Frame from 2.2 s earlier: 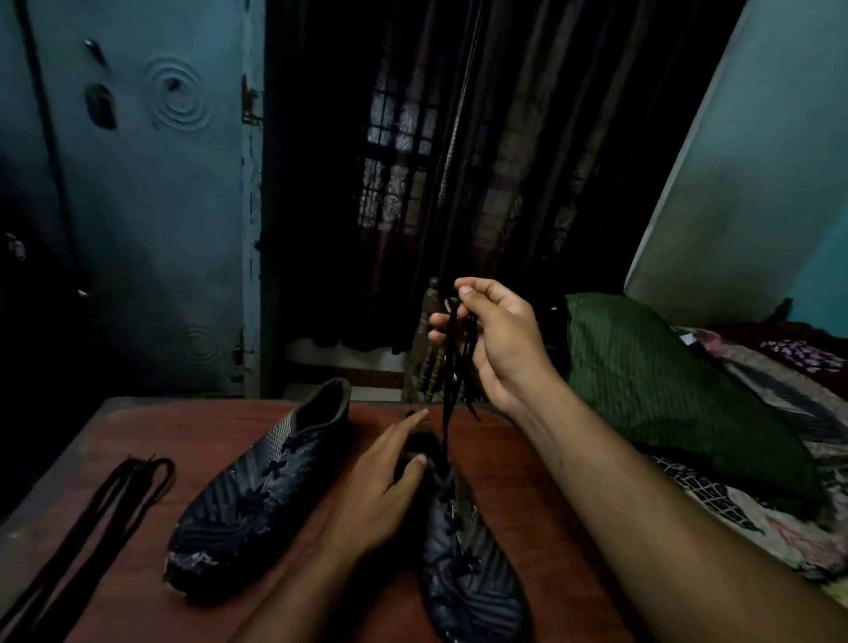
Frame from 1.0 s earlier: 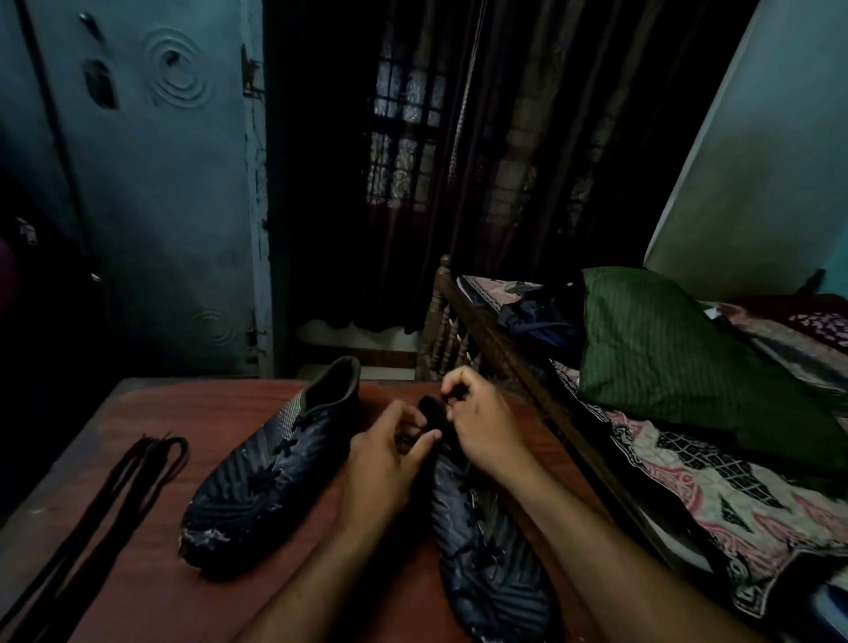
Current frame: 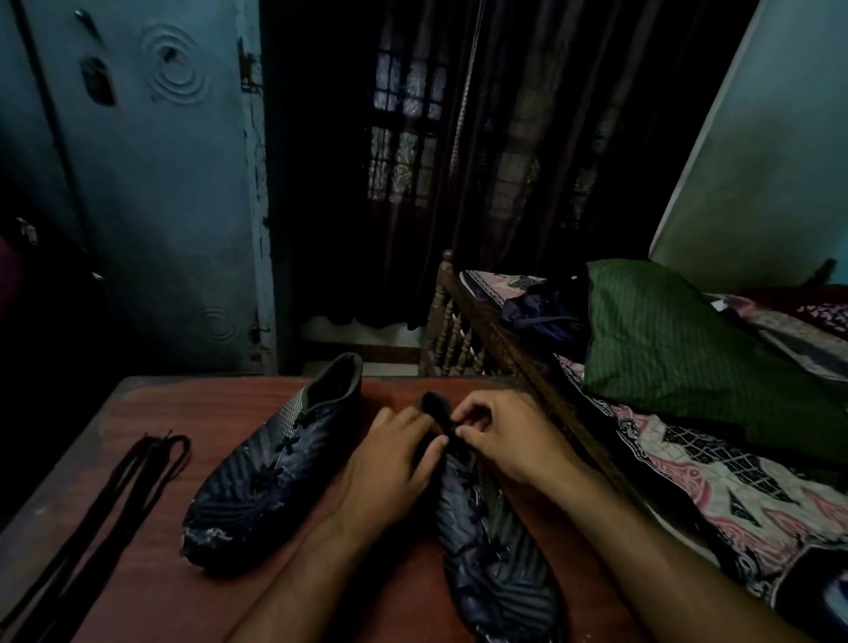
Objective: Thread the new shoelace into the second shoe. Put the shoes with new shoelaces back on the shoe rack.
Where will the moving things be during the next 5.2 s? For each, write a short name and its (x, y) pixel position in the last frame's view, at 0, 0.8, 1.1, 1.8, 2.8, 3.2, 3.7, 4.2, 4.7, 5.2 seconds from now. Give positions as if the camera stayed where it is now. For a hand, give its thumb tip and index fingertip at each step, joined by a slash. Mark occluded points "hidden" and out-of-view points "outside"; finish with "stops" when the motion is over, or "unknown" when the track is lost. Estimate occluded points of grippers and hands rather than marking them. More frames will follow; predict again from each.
dark football shoe with scuffed toe: (273, 467) (273, 467) (243, 472) (413, 501) (413, 435) (415, 372) (407, 335) (468, 373) (413, 134) outside
dark football shoe: (486, 528) (482, 531) (478, 524) (483, 494) (470, 432) (455, 398) (438, 416) (407, 375) (327, 201) outside
left hand: (447, 437)/(439, 439) (418, 436)/(423, 420) (338, 409)/(318, 396) (426, 454)/(392, 396) (409, 468)/(367, 418) (447, 387)/(389, 359) (431, 424)/(460, 383) (440, 409)/(401, 392) (310, 205)/(306, 211) outside
right hand: (455, 426)/(451, 421) (440, 465)/(459, 469) (450, 442)/(458, 437) (470, 472)/(484, 426) (439, 501)/(470, 439) (402, 475)/(431, 425) (482, 350)/(486, 335) (480, 440)/(482, 413) (394, 191)/(421, 189) outside

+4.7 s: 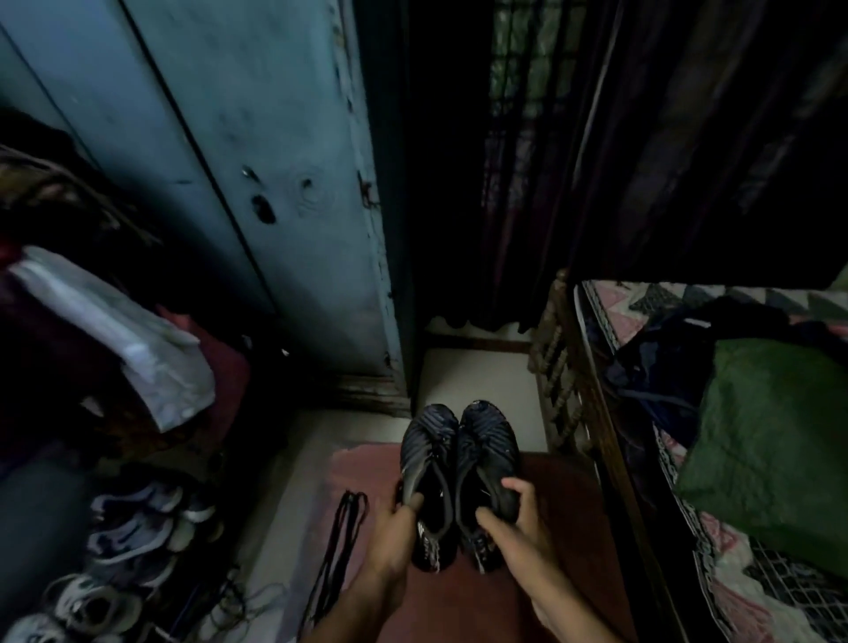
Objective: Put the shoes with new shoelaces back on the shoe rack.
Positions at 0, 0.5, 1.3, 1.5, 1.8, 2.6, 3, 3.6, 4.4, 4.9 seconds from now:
dark football shoe with scuffed toe: (488, 477) (352, 360) (181, 437) (179, 490) (164, 531) (87, 563) (80, 564) stops
dark football shoe: (431, 477) (316, 374) (159, 501) (167, 553) (155, 587) (65, 606) (59, 602) stops
bundle of loose black shoelaces: (337, 554) (337, 554) (337, 554) (337, 554) (337, 554) hidden hidden hidden (341, 503) (328, 493)
left hand: (419, 500)/(418, 482) (298, 389)/(297, 370) (158, 510)/(142, 493) (166, 551)/(146, 553) (154, 588)/(143, 597) (69, 613)/(70, 616) (61, 611)/(54, 615) (93, 582)/(66, 596) (334, 497)/(310, 481) unknown
right hand: (473, 515)/(495, 492) (345, 388)/(376, 363) (189, 453)/(210, 431) (185, 502)/(203, 472) (181, 540)/(190, 514) (104, 566)/(96, 559) (87, 582)/(89, 567) (116, 565)/(112, 558) (332, 484)/(313, 474) unknown

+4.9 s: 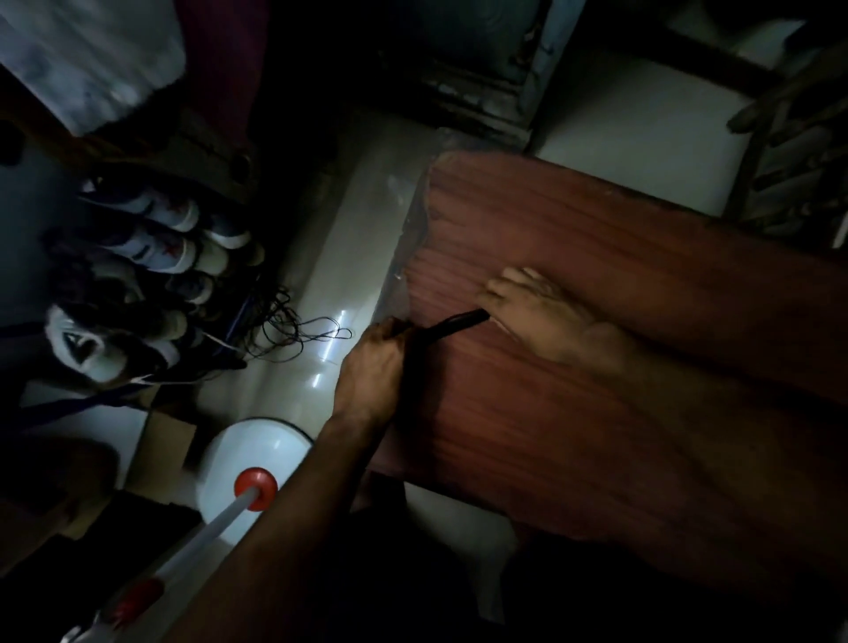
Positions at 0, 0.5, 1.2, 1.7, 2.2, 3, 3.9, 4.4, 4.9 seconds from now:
bundle of loose black shoelaces: (403, 307) (385, 308) hidden hidden hidden hidden hidden hidden hidden

